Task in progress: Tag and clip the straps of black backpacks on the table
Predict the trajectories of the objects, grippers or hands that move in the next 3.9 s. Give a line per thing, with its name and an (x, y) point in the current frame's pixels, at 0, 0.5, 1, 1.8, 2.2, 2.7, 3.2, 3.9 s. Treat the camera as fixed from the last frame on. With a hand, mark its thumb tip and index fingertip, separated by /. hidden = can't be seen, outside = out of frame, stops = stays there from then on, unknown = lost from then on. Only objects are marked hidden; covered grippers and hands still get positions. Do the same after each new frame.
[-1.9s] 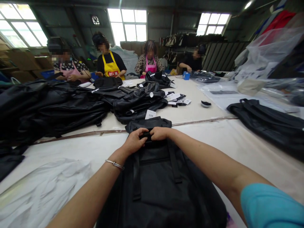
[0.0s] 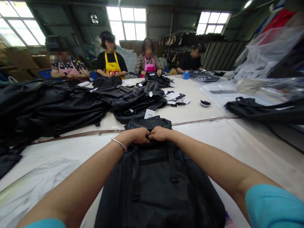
black backpack with buckled flap: (156, 177) (156, 174) (157, 175) (157, 175) (157, 174) (155, 175) (155, 173) (154, 166)
left hand: (148, 143)/(150, 141) (150, 139)/(146, 139) (149, 136)/(146, 138) (150, 139)/(147, 140) unknown
right hand: (150, 137)/(152, 139) (157, 141)/(157, 142) (156, 137)/(153, 136) unknown

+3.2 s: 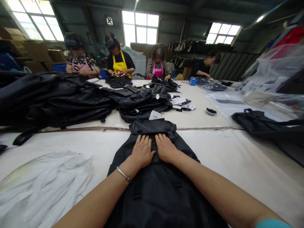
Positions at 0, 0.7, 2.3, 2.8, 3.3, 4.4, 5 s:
black backpack with buckled flap: (157, 177) (156, 169) (156, 166) (156, 165) hidden (159, 186) (157, 182)
left hand: (156, 151)/(153, 139) (129, 130)/(134, 122) (129, 127)/(129, 127) (128, 124)/(129, 124) unknown
right hand: (155, 148)/(155, 136) (177, 128)/(174, 121) (173, 124)/(172, 125) (175, 120)/(173, 119) unknown

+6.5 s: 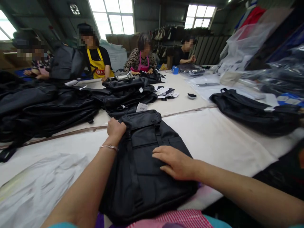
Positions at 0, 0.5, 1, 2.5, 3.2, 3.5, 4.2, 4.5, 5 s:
black backpack with buckled flap: (147, 161) (151, 159) (150, 155) (146, 154) (148, 162) (149, 163) (149, 158) (147, 156) (150, 159)
left hand: (126, 123)/(120, 118) (152, 125)/(160, 120) (153, 123)/(158, 120) (141, 200)/(147, 171) (134, 199)/(140, 184) (136, 202)/(142, 191) outside/(128, 213) (120, 223)/(129, 209) (123, 227)/(123, 207)
right hand: (161, 176)/(151, 162) (160, 154)/(159, 154) (161, 166)/(159, 166) (169, 192)/(156, 169) (178, 191)/(164, 174) outside outside/(124, 206) (158, 227)/(144, 198) (191, 211)/(180, 192)

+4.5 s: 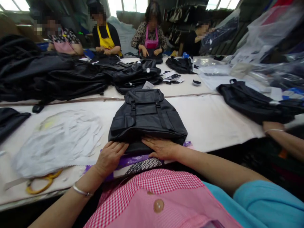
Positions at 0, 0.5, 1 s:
left hand: (123, 151)/(130, 145) (127, 146)/(128, 133) (126, 154)/(135, 146)
right hand: (149, 158)/(142, 141) (175, 155)/(168, 143) (183, 141)/(176, 137)

